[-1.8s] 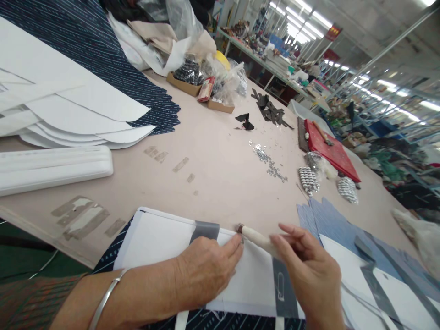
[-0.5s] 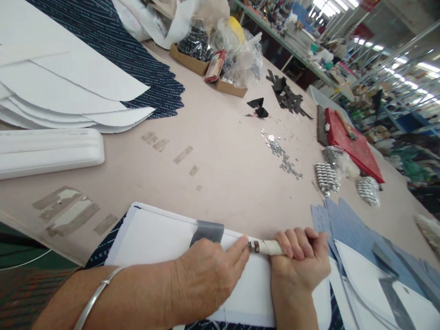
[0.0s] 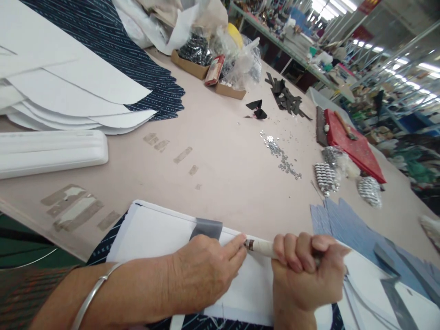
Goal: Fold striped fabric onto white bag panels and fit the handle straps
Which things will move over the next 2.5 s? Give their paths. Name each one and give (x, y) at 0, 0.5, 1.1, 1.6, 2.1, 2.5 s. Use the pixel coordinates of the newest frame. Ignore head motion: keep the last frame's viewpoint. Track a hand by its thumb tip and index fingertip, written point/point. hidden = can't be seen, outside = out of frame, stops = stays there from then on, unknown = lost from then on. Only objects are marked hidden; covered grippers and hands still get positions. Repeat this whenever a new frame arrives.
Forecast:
white-wrapped hand tool: (280, 251) (275, 249) (273, 275) (258, 256) (247, 262) (273, 259)
striped bag panel with white handle: (234, 291) (234, 292) (227, 300) (222, 302) (222, 304) (221, 299)
left hand: (235, 274)/(248, 251) (234, 273)/(249, 249) (227, 270)/(236, 262) (225, 270)/(230, 271) (228, 272)/(231, 274) (228, 274)/(231, 269)
right hand: (340, 242)/(319, 252) (339, 243)/(314, 252) (256, 250)/(250, 262) (236, 229)/(228, 244) (233, 233)/(226, 245) (286, 229)/(277, 249)

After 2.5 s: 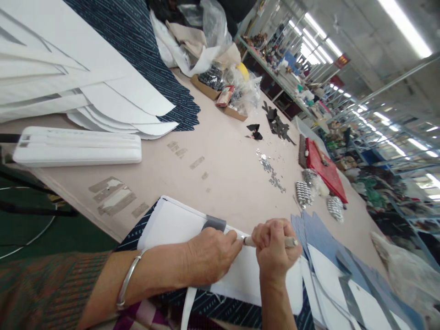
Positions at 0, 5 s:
striped bag panel with white handle: (113, 50) (89, 30)
left hand: (230, 260)/(231, 257) (112, 76)/(108, 73)

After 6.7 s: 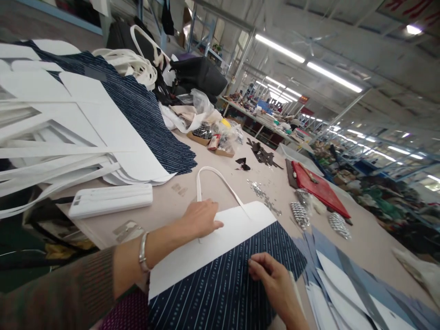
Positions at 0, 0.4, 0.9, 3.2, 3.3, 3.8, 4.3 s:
striped bag panel with white handle: (217, 266) (215, 265) (223, 282) (225, 276) (211, 285) (205, 280) (208, 283)
left hand: (219, 224)/(215, 214) (222, 225)/(219, 210) (223, 239)/(222, 218) (210, 244)/(215, 243) (205, 242)/(209, 240) (216, 239)/(217, 241) (221, 249)/(226, 253)
right hand: (250, 263)/(248, 266) (283, 276)/(281, 275) (283, 284)/(281, 281) (312, 291)/(308, 291) (303, 284)/(301, 281) (234, 264)/(230, 266) (231, 266)/(227, 271)

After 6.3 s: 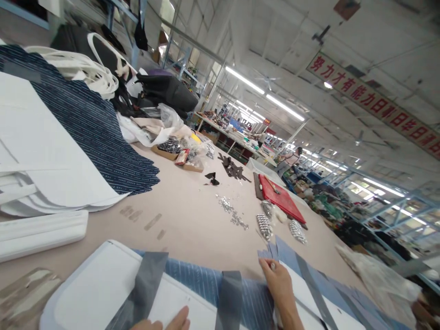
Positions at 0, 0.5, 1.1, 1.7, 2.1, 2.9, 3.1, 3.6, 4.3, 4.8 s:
white-wrapped hand tool: (273, 267) (253, 265) (224, 263) (200, 290) (198, 282) (220, 301) (221, 303) (212, 296) (203, 292) (181, 268)
striped bag panel with white handle: hidden hidden (165, 313) (164, 323) (166, 323) (165, 312) (164, 313) (164, 307) (163, 306) (164, 310)
right hand: (263, 258)/(260, 263) (241, 230)/(245, 231) (215, 262)/(214, 274) (192, 290)/(189, 306) (195, 289)/(190, 296) (247, 275)/(244, 276) (247, 278)/(244, 278) (246, 272)/(236, 273) (230, 269)/(221, 270) (180, 241)/(174, 251)

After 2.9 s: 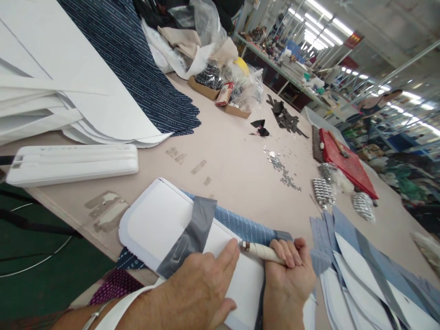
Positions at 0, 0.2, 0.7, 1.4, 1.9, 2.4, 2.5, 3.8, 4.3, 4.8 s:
white-wrapped hand tool: (268, 254) (268, 255) (266, 255) (261, 254) (243, 228) (246, 238) (250, 237) hidden hidden (236, 308)
striped bag panel with white handle: (217, 252) (215, 252) (215, 246) (214, 246) (216, 251) (214, 253) (216, 252) outside (437, 323) (439, 316)
left hand: (232, 307)/(238, 250) (233, 304)/(237, 251) (232, 306)/(238, 253) (233, 298)/(238, 257) (233, 293)/(234, 269) stops
right hand: (305, 242)/(303, 243) (303, 245)/(303, 246) (323, 251)/(308, 248) (312, 249)/(294, 245) (235, 196)/(226, 204) (238, 207)/(229, 216) (251, 209)/(239, 216) unknown

